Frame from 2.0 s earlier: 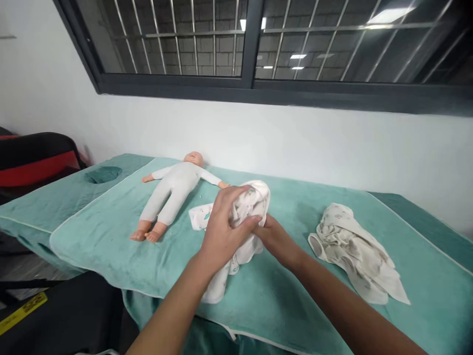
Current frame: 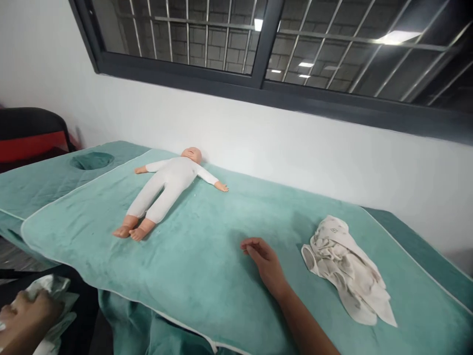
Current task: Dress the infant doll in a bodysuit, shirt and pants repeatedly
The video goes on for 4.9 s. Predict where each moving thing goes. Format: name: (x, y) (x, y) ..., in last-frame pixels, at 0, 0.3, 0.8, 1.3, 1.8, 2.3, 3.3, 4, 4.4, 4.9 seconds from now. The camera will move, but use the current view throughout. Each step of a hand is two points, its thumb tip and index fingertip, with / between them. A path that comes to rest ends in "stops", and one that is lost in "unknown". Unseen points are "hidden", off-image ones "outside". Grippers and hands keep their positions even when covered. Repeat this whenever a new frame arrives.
cream printed baby shirt: (353, 276) (353, 276) (353, 276) (353, 276) (353, 276) (353, 276) (306, 238) (248, 264) (248, 262) (237, 275)
cream printed baby pants: (327, 237) (327, 237) (344, 253) (345, 256) (386, 230) (259, 214) (399, 303) stops
right hand: (247, 244)/(244, 246) (288, 263)/(284, 258) (367, 254)/(374, 248) (356, 273)/(359, 260) (467, 205)/(447, 192) (278, 248)/(273, 241) (295, 262)/(291, 231) (317, 261)/(314, 255) (322, 253)/(324, 242) (238, 225)/(231, 221)

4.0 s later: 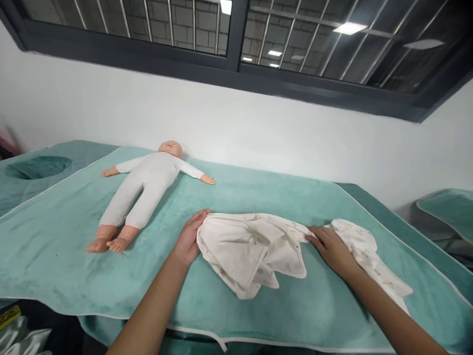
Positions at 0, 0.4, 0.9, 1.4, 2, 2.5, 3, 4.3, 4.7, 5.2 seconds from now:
cream printed baby shirt: (248, 251) (247, 249) (242, 263) (246, 229) (236, 229) (230, 228) (228, 221) (234, 224) stops
left hand: (210, 214)/(210, 213) (216, 220)/(215, 212) (216, 232)/(232, 214) (138, 215)/(164, 200) (180, 195)/(180, 194) (213, 212)/(218, 210) (217, 201)/(216, 186) (218, 204)/(214, 196) stops
right hand: (308, 236)/(304, 231) (311, 228)/(311, 218) (235, 215)/(227, 212) (326, 215)/(306, 199) (282, 201)/(277, 193) (237, 214)/(235, 208) (240, 204)/(243, 188) (283, 213)/(279, 206) (318, 231)/(317, 233) (289, 208)/(291, 211)

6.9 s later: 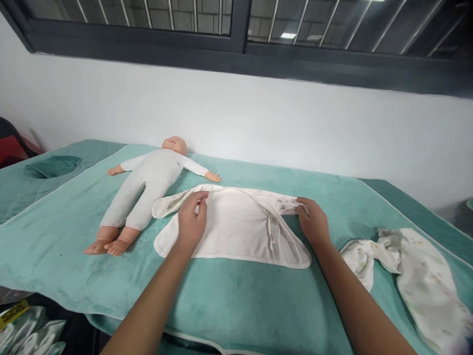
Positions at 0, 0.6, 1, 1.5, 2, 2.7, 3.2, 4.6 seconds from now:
infant doll: (157, 171) (157, 171) (157, 171) (158, 171) (134, 144) (245, 220) (239, 227) (240, 226)
cream printed baby shirt: (236, 227) (234, 227) (210, 221) (210, 221) (210, 221) (210, 221) (210, 221) (194, 225)
left hand: (201, 199)/(206, 192) (164, 198)/(170, 193) (134, 186)/(124, 182) (134, 174)/(150, 185) (99, 155)/(120, 159) (236, 252)/(235, 232) (208, 228)/(214, 221) (175, 197)/(172, 188)
right hand: (301, 206)/(296, 201) (299, 211)/(295, 211) (213, 177)/(217, 169) (169, 147)/(175, 155) (153, 114)/(147, 121) (248, 178)/(248, 175) (215, 187)/(218, 179) (200, 197)/(205, 192)

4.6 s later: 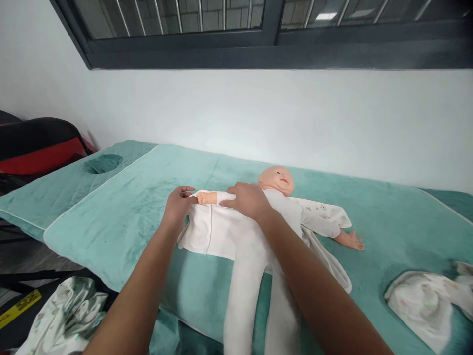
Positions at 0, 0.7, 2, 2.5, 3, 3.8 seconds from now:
cream printed baby shirt: (214, 229) (224, 217) (242, 235) stops
left hand: (198, 200)/(195, 191) (238, 191)/(236, 197) (301, 218)/(302, 222) (233, 286)/(230, 258) (222, 271)/(224, 254) (222, 284)/(228, 281)
right hand: (221, 202)/(226, 196) (232, 195)/(231, 196) (270, 187)/(268, 204) (287, 196)/(289, 209) (283, 212)/(282, 204) (302, 217)/(305, 207)

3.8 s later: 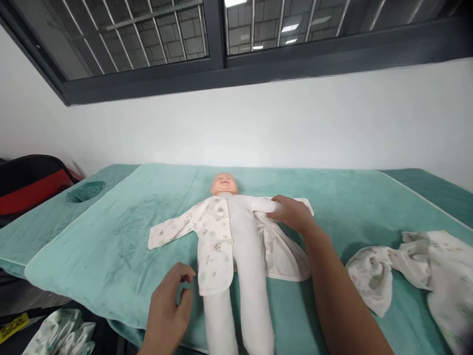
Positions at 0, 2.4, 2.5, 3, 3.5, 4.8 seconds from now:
infant doll: (238, 237) (228, 237) (229, 237) (221, 222) stops
cream printed baby shirt: (217, 237) (256, 228) (254, 225) (229, 223) (225, 228) (223, 215)
left hand: (188, 286)/(194, 282) (253, 194)/(257, 193) (248, 192)/(253, 190) (210, 189)/(213, 192) (229, 204)/(233, 196) (200, 207)/(203, 204)
right hand: (269, 213)/(272, 203) (258, 205)/(254, 191) (256, 211)/(251, 193) (248, 229)/(237, 221) (247, 223)/(251, 230) (243, 213)/(259, 222)

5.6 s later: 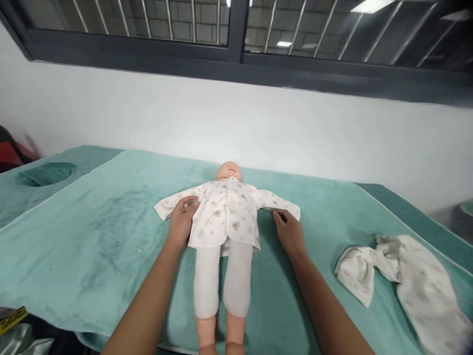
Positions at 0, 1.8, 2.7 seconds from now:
cream printed baby pants: (410, 281) (368, 297) outside
left hand: (199, 202)/(197, 199) (199, 233)/(205, 224) (197, 299)/(195, 262)
right hand: (276, 213)/(272, 212) (322, 261)/(309, 254) outside

